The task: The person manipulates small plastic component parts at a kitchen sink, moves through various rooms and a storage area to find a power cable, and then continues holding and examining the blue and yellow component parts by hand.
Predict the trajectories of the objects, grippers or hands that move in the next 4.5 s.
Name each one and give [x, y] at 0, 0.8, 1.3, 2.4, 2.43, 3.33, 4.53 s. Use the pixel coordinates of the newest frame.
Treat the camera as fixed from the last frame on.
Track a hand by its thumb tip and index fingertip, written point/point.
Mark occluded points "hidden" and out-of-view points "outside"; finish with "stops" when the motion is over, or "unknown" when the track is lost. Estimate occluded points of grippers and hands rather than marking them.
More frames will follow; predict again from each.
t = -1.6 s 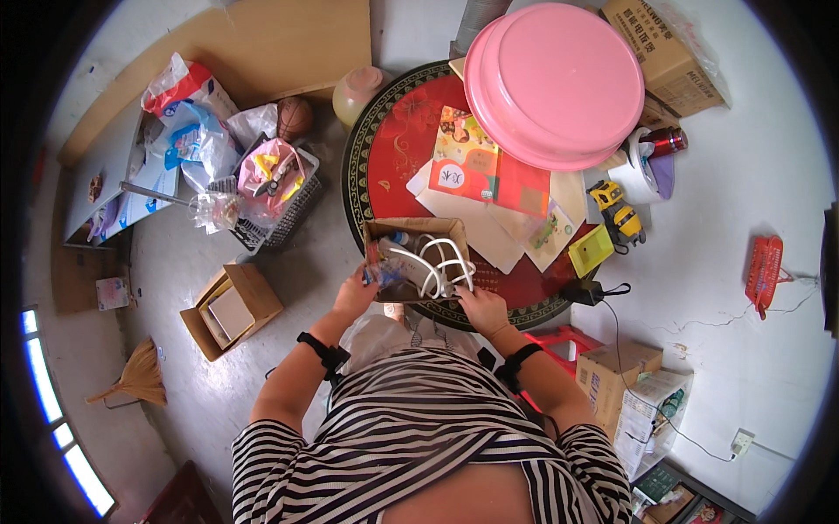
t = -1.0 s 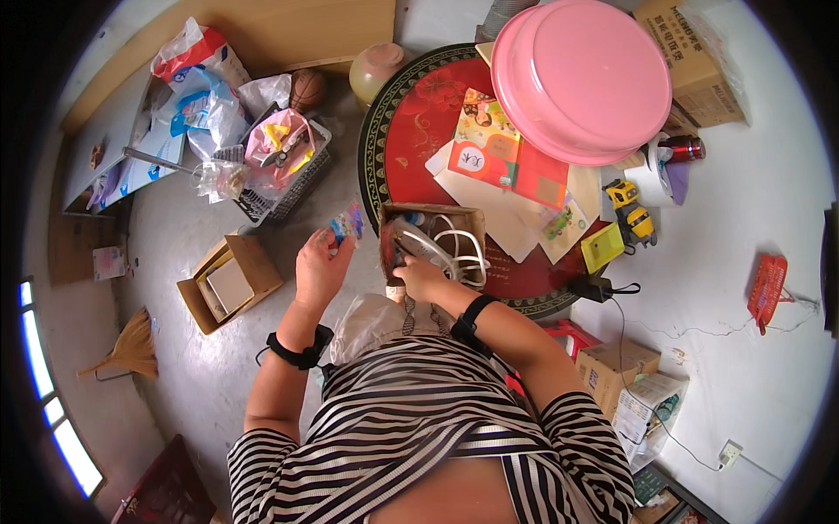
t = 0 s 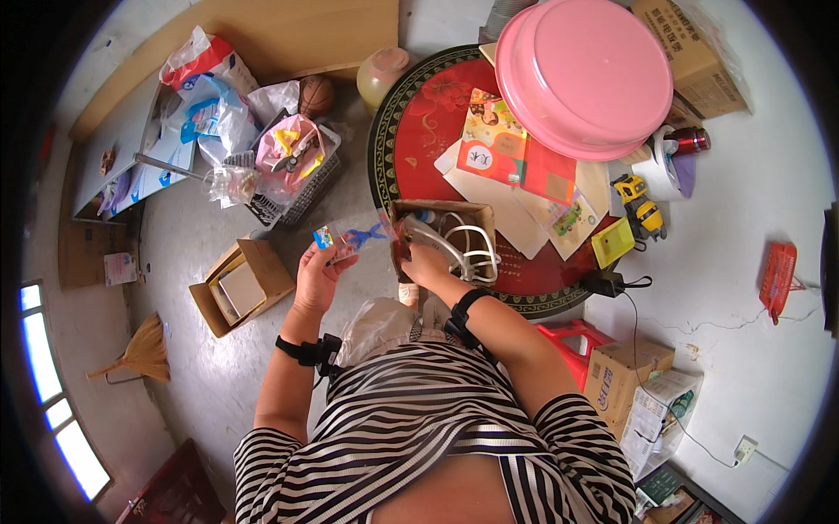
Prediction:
clear packet with blue header and purple item: [351, 237] [348, 290] [343, 309] [336, 310] [336, 310] [339, 306] [353, 264]
red and blue plastic packet: [399, 238] [361, 310] [368, 336] [363, 338] [363, 338] [365, 333] [383, 289]
white power strip with cable: [439, 242] [439, 242] [439, 242] [465, 241] [468, 240] [446, 233] [454, 236]
left hand: [330, 249]/[340, 239] [351, 287]/[347, 287] [349, 314]/[351, 310] [340, 311]/[347, 312] [340, 311]/[347, 312] [343, 305]/[350, 307] [359, 260]/[358, 266]
right hand: [404, 260]/[411, 254] [393, 295]/[394, 287] [420, 251]/[426, 246] [432, 236]/[428, 225] [434, 238]/[431, 227] [442, 226]/[444, 204] [425, 263]/[422, 256]

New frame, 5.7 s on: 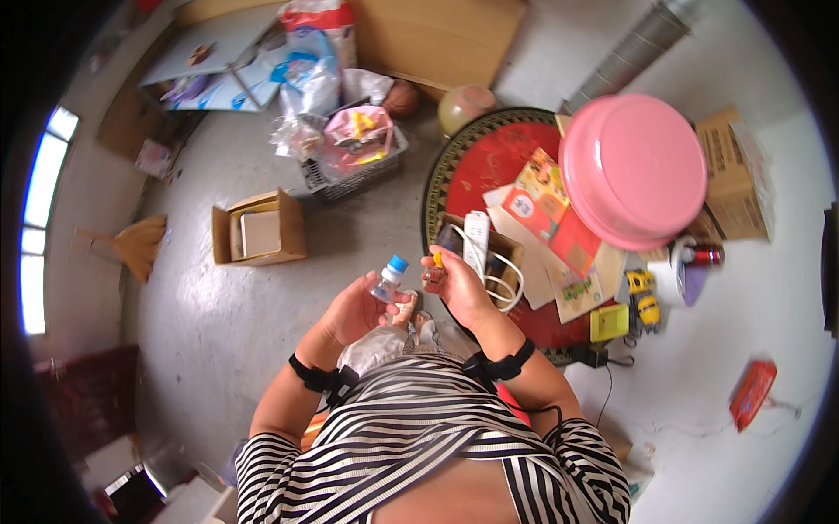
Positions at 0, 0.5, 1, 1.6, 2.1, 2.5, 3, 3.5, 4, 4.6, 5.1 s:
small clear bottle with blue top: [389, 278] [292, 340] [216, 363] [189, 410] [150, 427] [130, 432] [119, 447] [123, 472] [127, 489] [137, 513] outside
small yellow plastic piece: [437, 261] [285, 309] [198, 347] [174, 399] [144, 419] [123, 424] [114, 441] [116, 469] [125, 484] [133, 510] outside
left hand: [375, 273]/[400, 283] [289, 354]/[288, 334] [215, 373]/[214, 356] [188, 423]/[185, 403] [148, 432]/[151, 424] [128, 437]/[129, 428] [119, 451]/[120, 445] [122, 475]/[123, 470] [127, 492]/[128, 489] [138, 515]/[139, 514] outside
right hand: [443, 258]/[433, 249] [288, 313]/[287, 306] [194, 347]/[197, 343] [179, 398]/[173, 406] [147, 420]/[141, 423] [126, 423]/[119, 424] [112, 441]/[115, 440] [114, 467]/[116, 466] [123, 482]/[124, 482] [132, 510]/[133, 508] outside

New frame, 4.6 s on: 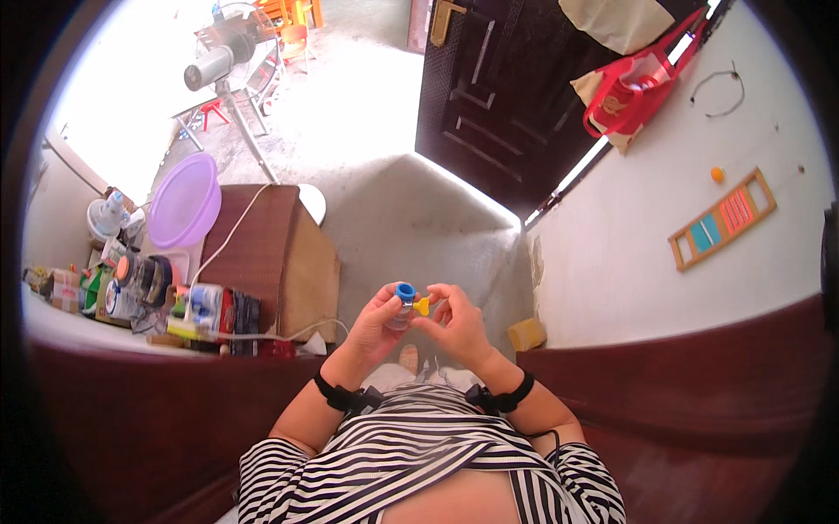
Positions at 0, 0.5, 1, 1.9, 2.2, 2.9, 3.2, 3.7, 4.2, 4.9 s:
small clear bottle with blue top: [402, 303] [405, 158] [370, 99] [325, 38] [321, 24] [295, 23] [284, 28] [270, 32] [254, 51] [249, 109]
small yellow plastic piece: [422, 307] [420, 155] [381, 100] [333, 44] [328, 32] [299, 26] [287, 22] [275, 34] [259, 45] [254, 105]
left hand: [397, 297]/[404, 290] [397, 163]/[400, 160] [367, 107]/[368, 106] [323, 46]/[325, 46] [321, 32]/[323, 31] [295, 29]/[296, 29] [285, 34]/[284, 35] [273, 39]/[271, 40] [259, 57]/[255, 59] [254, 111]/[253, 115]
right hand: [429, 300]/[426, 307] [420, 154]/[424, 163] [380, 98]/[383, 112] [332, 45]/[333, 51] [326, 35]/[329, 36] [301, 29]/[303, 32] [289, 25]/[290, 27] [274, 38]/[277, 42] [259, 49]/[263, 52] [297, 58]/[298, 61]

